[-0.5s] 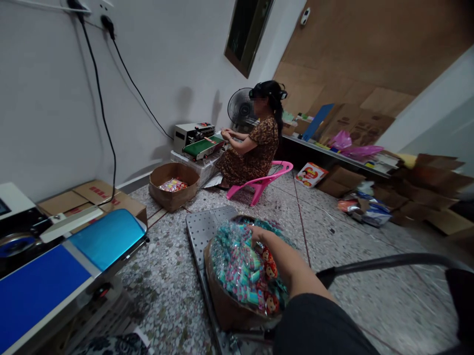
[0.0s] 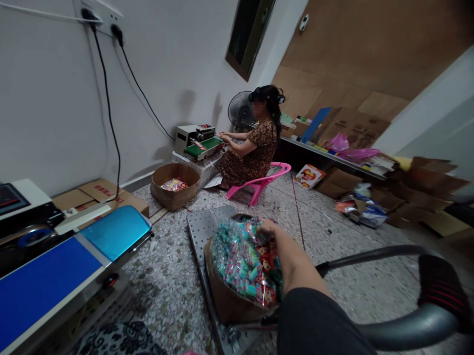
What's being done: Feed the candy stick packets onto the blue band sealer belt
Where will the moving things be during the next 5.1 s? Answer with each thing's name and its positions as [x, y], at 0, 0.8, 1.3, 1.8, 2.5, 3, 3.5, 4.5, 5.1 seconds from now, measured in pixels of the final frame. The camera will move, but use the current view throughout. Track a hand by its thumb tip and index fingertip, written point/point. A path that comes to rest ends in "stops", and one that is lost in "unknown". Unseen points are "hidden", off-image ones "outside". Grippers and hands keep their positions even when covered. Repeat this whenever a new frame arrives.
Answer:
bunch of candy stick packets: [265, 254] [38, 282] outside outside outside outside outside outside outside
blue candy stick packet: hidden hidden hidden hidden outside [28, 266] outside hidden hidden
right hand: [257, 215]/[255, 217] [4, 291]/[18, 262] outside outside outside [59, 249]/[71, 244] outside unknown

